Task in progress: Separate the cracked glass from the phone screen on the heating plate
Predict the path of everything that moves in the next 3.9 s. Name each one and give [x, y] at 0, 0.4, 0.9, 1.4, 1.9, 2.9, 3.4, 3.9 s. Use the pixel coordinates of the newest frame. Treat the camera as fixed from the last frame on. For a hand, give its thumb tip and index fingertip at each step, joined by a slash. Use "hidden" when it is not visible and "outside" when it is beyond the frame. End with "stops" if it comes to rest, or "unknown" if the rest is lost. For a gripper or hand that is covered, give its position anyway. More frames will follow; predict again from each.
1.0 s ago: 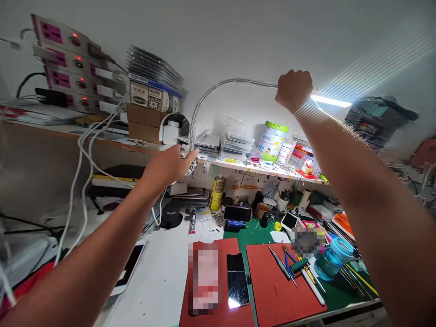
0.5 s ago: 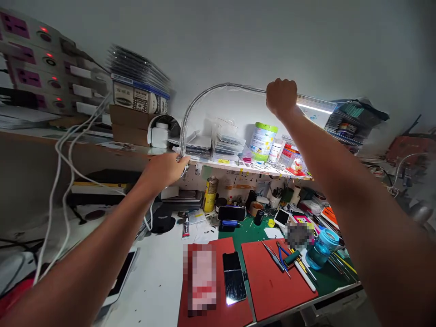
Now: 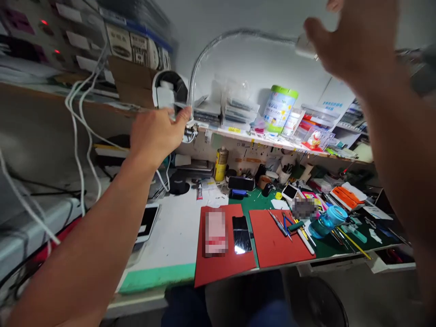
silver gooseneck LED clamp lamp: [259, 35] [190, 136] stops
left hand: [190, 108]/[177, 122] [201, 215]/[206, 203] [177, 242]/[183, 233] [179, 249]/[191, 234] [180, 249]/[187, 236] [180, 253]/[184, 254] [181, 253]/[185, 255] [179, 254]/[186, 247]
right hand: [307, 16]/outside [256, 243]/[252, 242] [215, 249]/[218, 237] [221, 271]/[217, 253] [221, 259]/[219, 244] [219, 257]/[216, 250] [219, 249]/[217, 240] [215, 233]/[214, 226]

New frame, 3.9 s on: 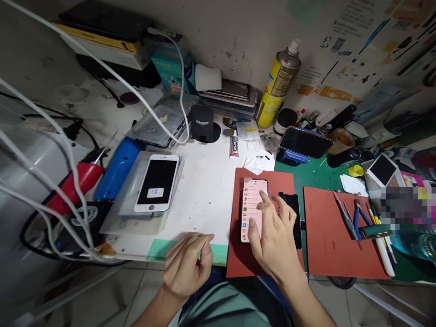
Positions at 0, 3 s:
left hand: [206, 241]/[215, 237] [296, 306]/[296, 303]
right hand: [254, 220]/[254, 208] [365, 316]/[351, 301]

